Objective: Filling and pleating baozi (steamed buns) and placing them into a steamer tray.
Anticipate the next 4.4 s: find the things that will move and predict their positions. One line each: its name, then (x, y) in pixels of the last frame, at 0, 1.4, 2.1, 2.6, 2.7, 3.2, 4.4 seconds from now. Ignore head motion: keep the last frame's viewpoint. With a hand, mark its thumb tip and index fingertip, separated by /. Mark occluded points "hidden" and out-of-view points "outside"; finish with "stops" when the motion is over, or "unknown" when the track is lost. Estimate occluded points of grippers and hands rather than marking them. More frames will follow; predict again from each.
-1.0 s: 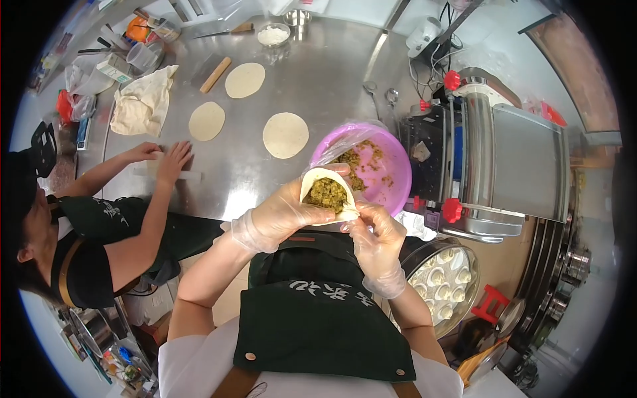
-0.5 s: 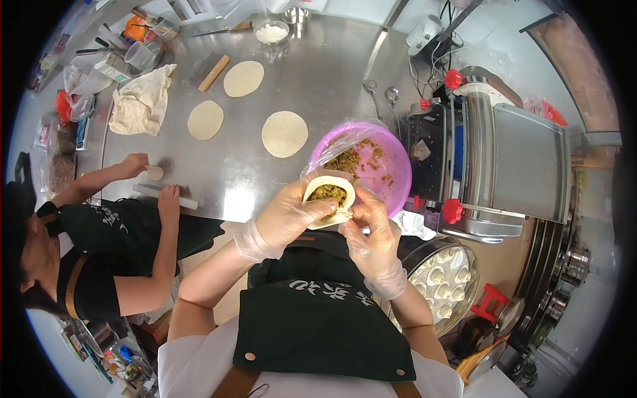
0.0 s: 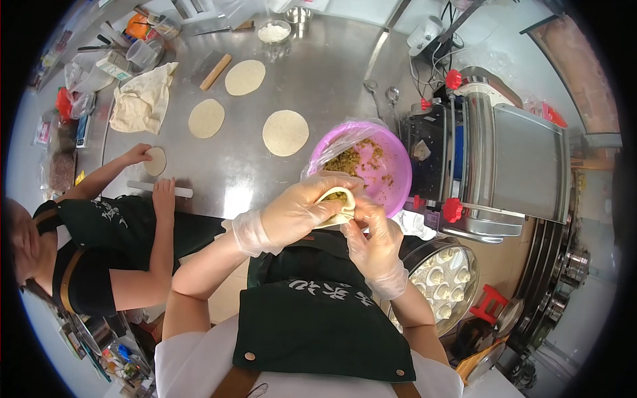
filled white baozi bun: (335, 206) (335, 201) (339, 188) (340, 192) (343, 186) (344, 184) (345, 235)
left hand: (339, 206)/(355, 183) (337, 200)/(355, 179) (339, 191)/(344, 161) (338, 197)/(351, 165) (340, 197)/(352, 164) (342, 198)/(351, 163) (385, 181)/(394, 211)
right hand: (347, 219)/(352, 205) (347, 213)/(350, 204) (344, 207)/(354, 193) (342, 205)/(349, 193) (345, 202)/(353, 189) (349, 201)/(353, 187) (368, 253)/(369, 249)

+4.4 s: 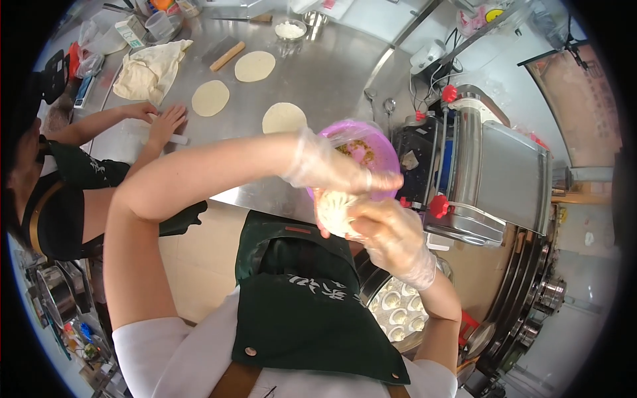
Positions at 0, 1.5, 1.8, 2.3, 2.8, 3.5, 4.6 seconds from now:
filled white baozi bun: (337, 211) (302, 225) (259, 241) (268, 187) (275, 184) stops
left hand: (380, 163)/(384, 199) (284, 212)/(324, 209) (250, 209)/(282, 228) (252, 189)/(263, 167) unknown
right hand: (359, 229)/(362, 221) (309, 239)/(315, 237) (256, 253)/(266, 227) (270, 203)/(297, 181) (288, 193)/(301, 173) (286, 193)/(294, 176) (288, 195)/(295, 179)

